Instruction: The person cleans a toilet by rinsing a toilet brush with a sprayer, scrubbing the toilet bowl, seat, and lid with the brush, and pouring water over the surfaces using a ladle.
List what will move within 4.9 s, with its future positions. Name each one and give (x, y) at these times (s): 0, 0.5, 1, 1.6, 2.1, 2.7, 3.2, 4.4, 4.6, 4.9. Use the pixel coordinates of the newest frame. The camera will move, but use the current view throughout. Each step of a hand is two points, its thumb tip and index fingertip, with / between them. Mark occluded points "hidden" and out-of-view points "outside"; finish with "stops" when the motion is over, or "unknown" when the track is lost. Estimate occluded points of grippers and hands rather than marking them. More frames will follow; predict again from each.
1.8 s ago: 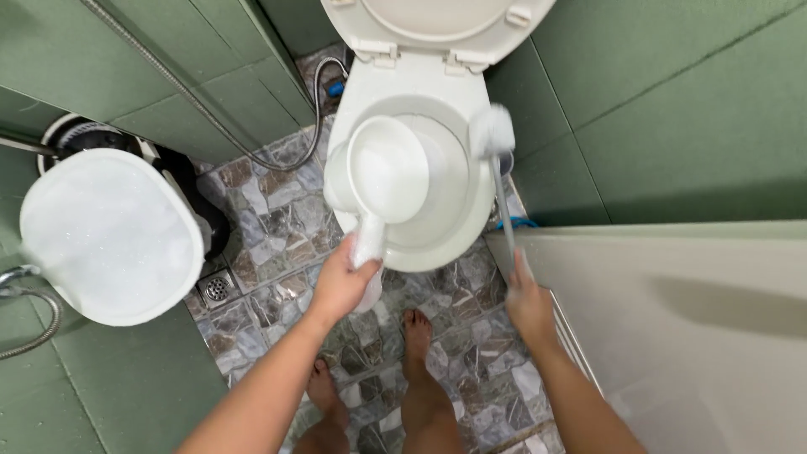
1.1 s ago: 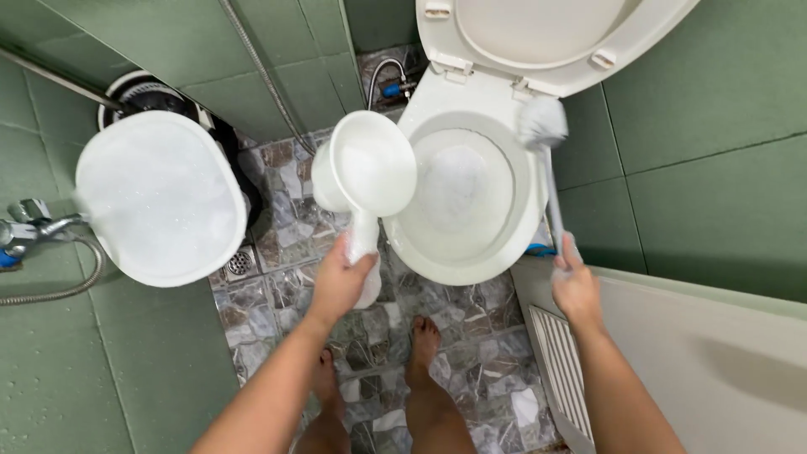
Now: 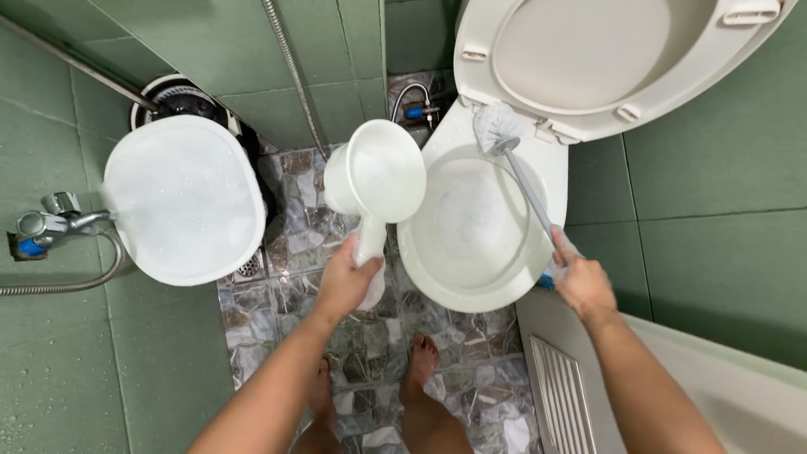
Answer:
white plastic ladle: (380, 182) (347, 175) (371, 202) (408, 262) (422, 250) (400, 214) (313, 209) (315, 218) (327, 216) (332, 221)
toilet brush with grey handle: (526, 189) (452, 237) (439, 313) (505, 365) (520, 337) (534, 323) (530, 280) (488, 271) (507, 164) (471, 226)
left hand: (376, 258)/(368, 230) (346, 256)/(339, 226) (348, 283)/(345, 248) (370, 332)/(372, 292) (386, 327)/(385, 288) (378, 295)/(372, 261) (317, 296)/(308, 265) (311, 305)/(302, 270) (320, 307)/(310, 272) (329, 306)/(319, 275)
right hand: (553, 263)/(549, 231) (502, 285)/(488, 249) (470, 400)/(464, 356) outside/(500, 426) (505, 433)/(521, 405) (541, 381)/(549, 352) (556, 287)/(547, 282) (546, 250)/(526, 238) (542, 228)/(530, 203) (534, 301)/(510, 259)

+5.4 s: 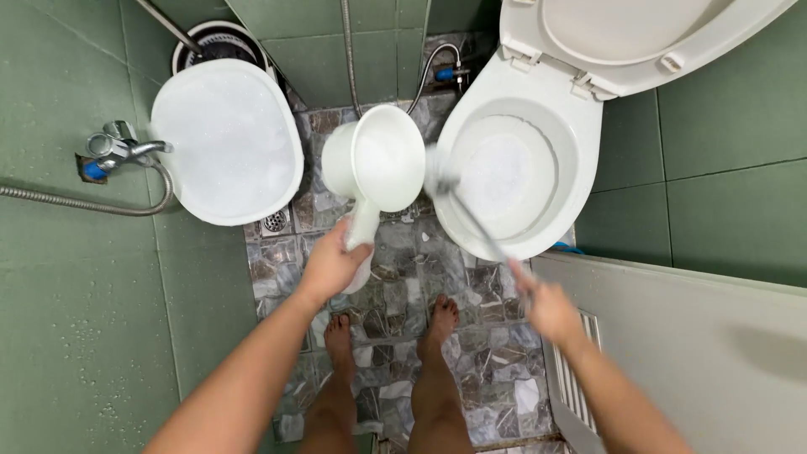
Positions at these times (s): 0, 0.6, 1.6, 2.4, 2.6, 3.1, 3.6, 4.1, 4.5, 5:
white plastic ladle: (380, 168) (438, 209) (474, 193) (405, 171) (385, 167) (383, 172) (376, 168) (383, 172) (413, 194) (414, 210)
toilet brush with grey handle: (479, 230) (502, 322) (576, 225) (522, 145) (491, 186) (588, 174) (554, 135) (602, 207) (516, 325) (521, 324)
left hand: (372, 245)/(363, 217) (396, 278)/(398, 244) (437, 262)/(434, 228) (394, 249)/(383, 217) (380, 248)/(369, 217) (368, 253)/(360, 222) (362, 252)/(351, 222) (364, 253)/(354, 221) (381, 268)/(376, 234) (377, 282)/(378, 249)
right hand: (524, 285)/(517, 255) (505, 401)/(514, 373) (563, 294)/(576, 275) (541, 220)/(532, 181) (533, 253)/(524, 223) (612, 211)/(601, 202) (581, 173)/(586, 179) (629, 248)/(631, 251) (521, 410)/(528, 380) (503, 407)/(513, 383)

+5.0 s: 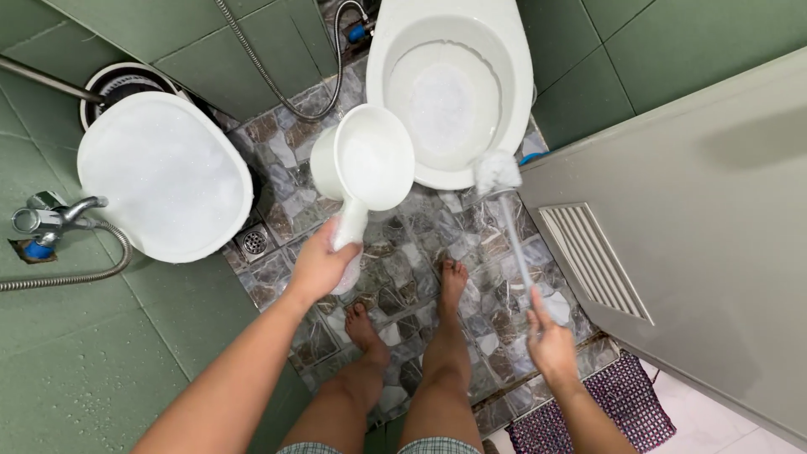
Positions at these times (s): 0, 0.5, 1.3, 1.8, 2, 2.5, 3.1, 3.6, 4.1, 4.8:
white plastic ladle: (367, 166) (324, 152) (310, 146) (310, 136) (304, 117) outside outside outside (685, 54) (482, 179)
toilet brush with grey handle: (514, 240) (436, 98) (446, 184) (464, 193) (521, 228) (581, 72) outside (663, 39) (714, 109) (540, 152)
white toilet seat: outside outside outside outside outside outside outside outside (487, 22) (433, 104)
left hand: (359, 247)/(349, 219) (337, 236)/(324, 210) (338, 215)/(318, 195) (333, 219)/(310, 194) (328, 213)/(305, 185) (416, 62)/(420, 59) outside outside (453, 39)/(462, 5) (452, 223)/(458, 223)
right hand: (526, 320)/(528, 295) (478, 156)/(467, 130) (519, 203)/(490, 183) (524, 226)/(508, 205) (584, 261)/(570, 242) (562, 78)/(563, 108) outside (610, 33)/(594, 44) (678, 125)/(667, 128) (482, 239)/(494, 227)

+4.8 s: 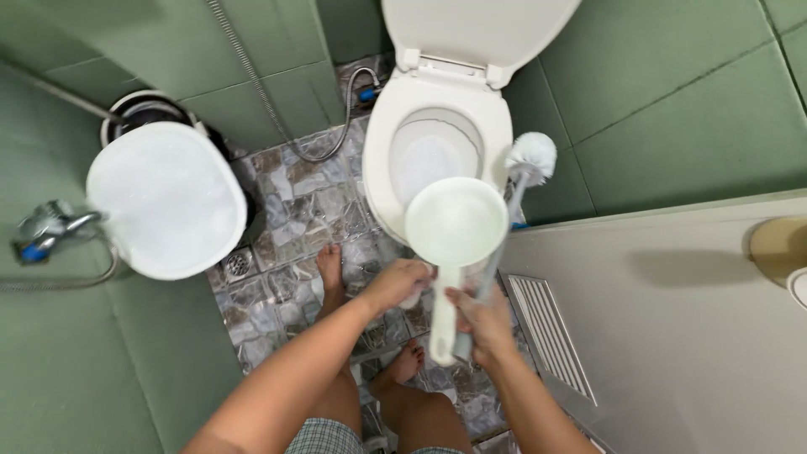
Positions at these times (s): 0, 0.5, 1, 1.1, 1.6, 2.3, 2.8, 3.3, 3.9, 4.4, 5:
white plastic ladle: (455, 236) (194, 228) (130, 193) (136, 192) (180, 192) (445, 134) (460, 119) (376, 117) (347, 80) (318, 140) (410, 230)
toilet brush with grey handle: (509, 218) (281, 214) (307, 228) (310, 228) (332, 247) (504, 249) (500, 204) (488, 195) (494, 200) (498, 248) (498, 326)
left hand: (425, 272)/(432, 273) (209, 274)/(208, 267) (155, 230)/(148, 226) (157, 233)/(151, 228) (177, 237)/(187, 228) (448, 190)/(430, 172) (463, 174)/(443, 157) (406, 151)/(388, 151) (365, 123)/(342, 116) (321, 193)/(304, 174) (400, 285)/(393, 265)
right hand: (449, 293)/(462, 283) (291, 296)/(309, 288) (318, 298)/(333, 287) (320, 300)/(336, 291) (355, 311)/(353, 304) (519, 312)/(518, 279) (511, 265)/(511, 234) (500, 266)/(503, 238) (510, 264)/(511, 238) (505, 318)/(511, 291) (492, 412)/(504, 379)

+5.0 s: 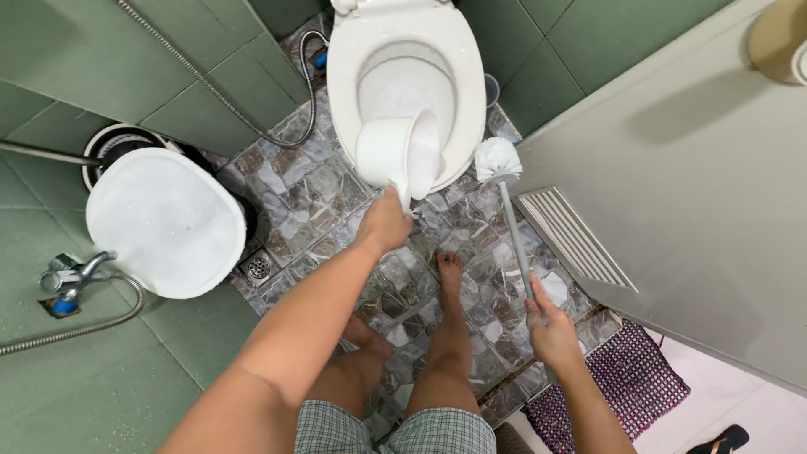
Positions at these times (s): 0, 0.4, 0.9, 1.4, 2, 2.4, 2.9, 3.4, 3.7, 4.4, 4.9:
white plastic ladle: (398, 156) (392, 141) (268, 52) (268, 48) (261, 143) (248, 163) (277, 173) (310, 181) (341, 176) (358, 141) (354, 116)
toilet brush with grey handle: (513, 227) (513, 216) (392, 85) (390, 67) (374, 127) (399, 202) (418, 220) (408, 215) (498, 193) (486, 135) (476, 79)
left hand: (404, 213)/(392, 197) (384, 200)/(373, 182) (288, 126)/(276, 117) (311, 117)/(290, 106) (298, 191)/(277, 178) (275, 212)/(266, 202) (292, 229)/(285, 217) (319, 242)/(308, 225) (342, 238)/(330, 217) (362, 201)/(350, 184) (363, 179)/(350, 165)
right hand: (528, 308)/(532, 275) (531, 289)/(533, 258) (445, 147)/(425, 118) (450, 128)/(431, 107) (439, 154)/(418, 136) (440, 239)/(427, 215) (435, 280)/(436, 256) (447, 289)/(444, 263) (507, 270)/(510, 246) (504, 203)/(503, 176) (501, 157)/(502, 131)

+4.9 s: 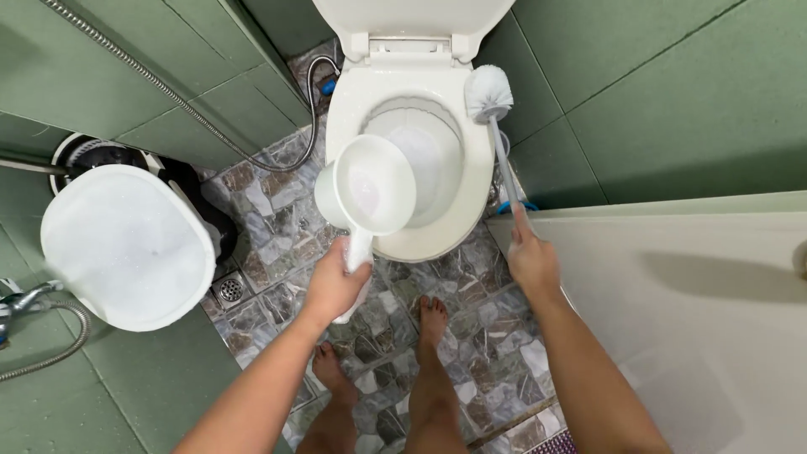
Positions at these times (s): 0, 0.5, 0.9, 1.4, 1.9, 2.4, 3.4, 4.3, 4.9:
white plastic ladle: (368, 194) (354, 195) (350, 193) (349, 196) (338, 196) (304, 179) (293, 156) (289, 157) (275, 175)
toilet brush with grey handle: (503, 160) (494, 207) (492, 214) (493, 257) (489, 213) (449, 138) (423, 141) (404, 136) (398, 142)
left hand: (369, 266)/(357, 244) (356, 263)/(344, 242) (350, 263)/(339, 245) (348, 264)/(338, 240) (339, 265)/(329, 241) (313, 252)/(302, 232) (292, 228)/(285, 204) (294, 230)/(286, 209) (290, 248)/(280, 228)
right hand: (519, 246)/(523, 220) (512, 280)/(512, 251) (513, 289)/(514, 261) (507, 306)/(508, 277) (496, 282)/(501, 254) (441, 225)/(449, 187) (410, 210)/(418, 187) (409, 210)/(417, 183) (421, 222)/(421, 194)

